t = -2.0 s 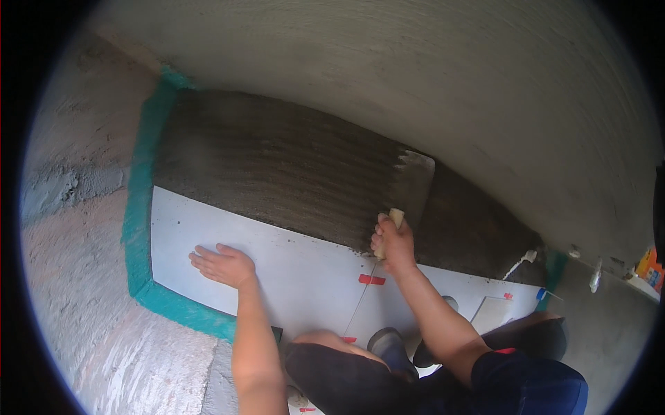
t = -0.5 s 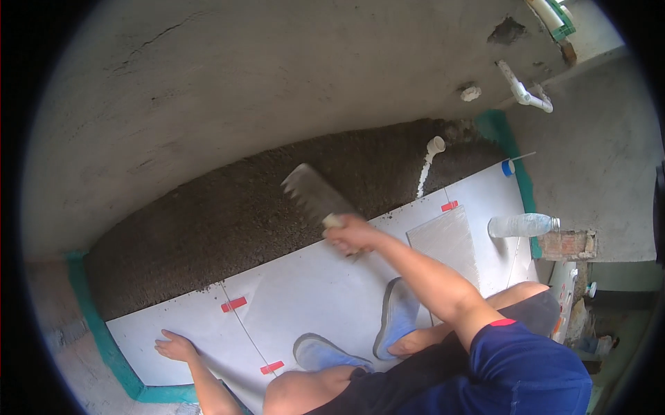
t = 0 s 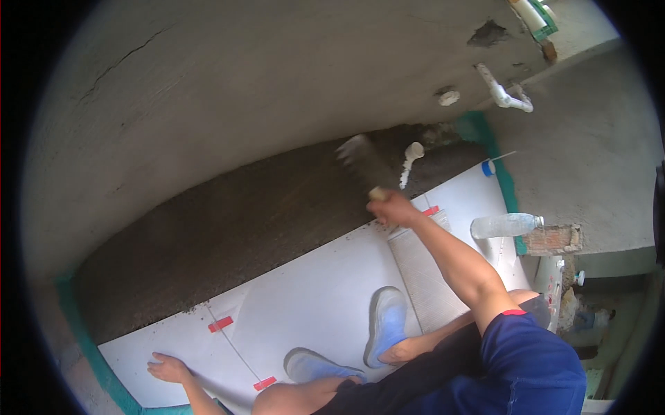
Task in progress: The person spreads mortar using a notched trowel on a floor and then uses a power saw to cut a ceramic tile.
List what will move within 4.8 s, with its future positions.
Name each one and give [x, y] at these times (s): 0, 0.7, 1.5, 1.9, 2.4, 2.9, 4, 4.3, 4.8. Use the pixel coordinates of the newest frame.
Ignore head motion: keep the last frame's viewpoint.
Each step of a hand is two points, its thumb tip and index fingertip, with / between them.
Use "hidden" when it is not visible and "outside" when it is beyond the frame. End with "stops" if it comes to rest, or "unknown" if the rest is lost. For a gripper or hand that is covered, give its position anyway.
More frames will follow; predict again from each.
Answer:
notched steel trowel with pale handle: [372, 182] [372, 185] [399, 222] [410, 237] [397, 200] [412, 212] [376, 193] [385, 197] [458, 191]
left hand: [153, 353]/[147, 364] [156, 353]/[150, 364] [157, 355]/[150, 364] [156, 357]/[150, 364] [165, 358]/[155, 359] [174, 357]/[151, 351] [167, 352]/[159, 363] stops
right hand: [368, 205]/[372, 204] [375, 188]/[379, 193] [404, 231]/[411, 235] [405, 225]/[411, 232] [390, 189]/[393, 192] [420, 218]/[422, 221] [369, 190]/[372, 196] [389, 199]/[393, 206] [463, 180]/[461, 189]

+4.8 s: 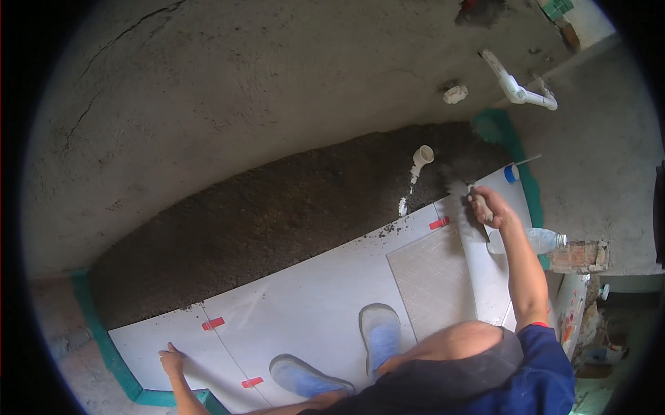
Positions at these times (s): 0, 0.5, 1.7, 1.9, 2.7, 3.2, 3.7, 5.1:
notched steel trowel with pale handle: [468, 202] [396, 217] [150, 264] [112, 276] [232, 197] [260, 247] [309, 202] [367, 195]
left hand: [169, 343]/[162, 352] [169, 346]/[160, 355] [165, 330]/[159, 348] [165, 330]/[159, 347] [161, 331]/[156, 346] [162, 328]/[156, 340] [160, 333]/[154, 344] [158, 332]/[153, 343]
right hand: [474, 190]/[471, 201] [388, 209]/[395, 218] [161, 267]/[161, 252] [114, 274]/[116, 261] [227, 193]/[240, 177] [264, 247]/[274, 244] [293, 219]/[303, 222] [372, 181]/[381, 194]

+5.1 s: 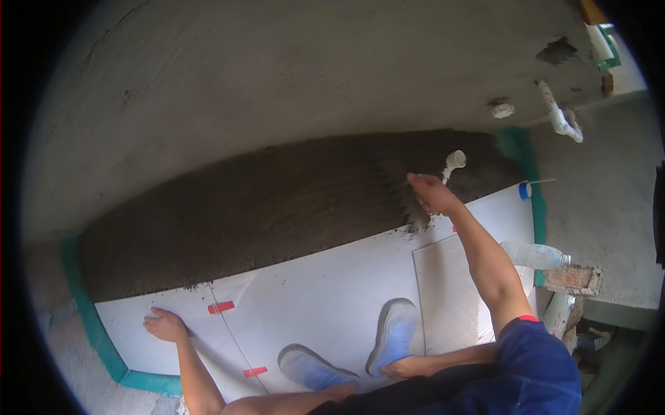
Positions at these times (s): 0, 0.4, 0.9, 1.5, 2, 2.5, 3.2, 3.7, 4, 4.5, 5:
notched steel trowel with pale handle: [403, 189] [286, 232] [295, 163] [342, 215] [309, 247] [272, 251] [154, 228] [150, 246] [190, 231] [302, 200] [170, 253]
right hand: [410, 176]/[416, 190] [294, 216]/[315, 218] [285, 160]/[305, 154] [355, 210]/[373, 212] [308, 223]/[322, 238] [301, 275]/[305, 258] [173, 258]/[178, 242] [140, 276]/[147, 261] [180, 261]/[191, 246] [279, 223]/[294, 214] [179, 277]/[182, 255]

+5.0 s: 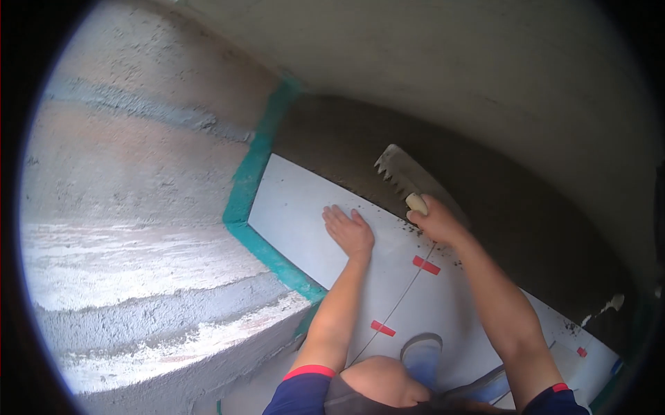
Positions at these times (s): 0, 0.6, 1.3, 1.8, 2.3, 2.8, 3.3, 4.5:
notched steel trowel with pale handle: [418, 189] [520, 236] [552, 252] [585, 298] [587, 314] [568, 308] [563, 308] [562, 341]
left hand: [354, 212]/[333, 207] [342, 212]/[325, 209] [337, 204]/[318, 200] [337, 202]/[318, 199] [332, 201]/[314, 197] stops
right hand: [413, 214]/[422, 198] [511, 253]/[516, 250] [540, 259]/[540, 262] [580, 288]/[578, 293] [583, 304]/[579, 307] [577, 311]/[568, 315] [566, 313]/[554, 319] [563, 362]/[560, 365]

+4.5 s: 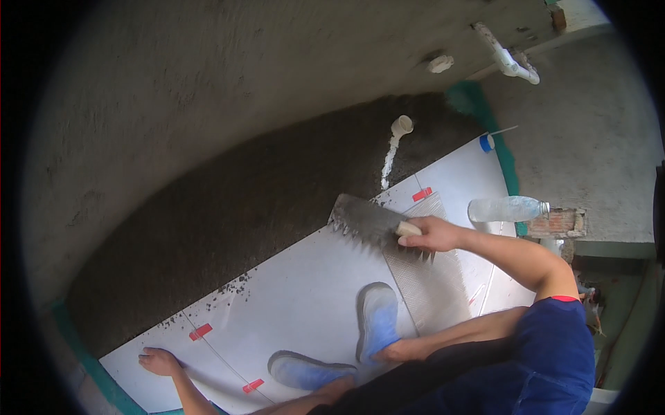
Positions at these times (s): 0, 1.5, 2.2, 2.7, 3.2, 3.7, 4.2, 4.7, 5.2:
notched steel trowel with pale handle: [382, 225] [274, 297] [180, 296] [91, 286] [89, 316] [115, 322] [160, 283] [126, 282] [159, 254]
left hand: [144, 347]/[140, 355] [150, 344]/[143, 353] [153, 342]/[144, 352] [156, 341]/[146, 350] [158, 339]/[147, 349] [156, 341]/[145, 348] [152, 346]/[142, 350] stops
right hand: [408, 236]/[413, 236] [294, 271]/[288, 263] [189, 273]/[182, 262] [88, 279]/[86, 270] [87, 310]/[82, 302] [108, 303]/[104, 303] [157, 255]/[151, 257] [145, 302]/[151, 297] [144, 282]/[150, 283]

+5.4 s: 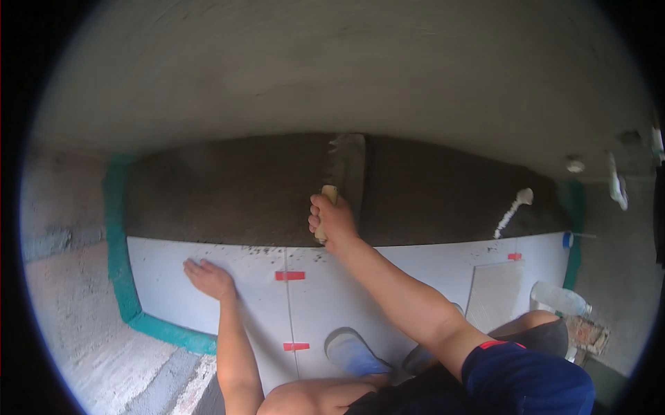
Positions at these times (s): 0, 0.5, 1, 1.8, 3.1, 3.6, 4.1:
notched steel trowel with pale handle: [344, 185] [484, 203] [416, 185] [446, 208] [510, 205] [558, 203] [548, 184]
right hand: [314, 197]/[318, 201] [474, 203]/[473, 205] [424, 210]/[420, 202] [454, 209]/[456, 219] [506, 202]/[506, 207] [552, 214]/[555, 217] [548, 204]/[550, 194]

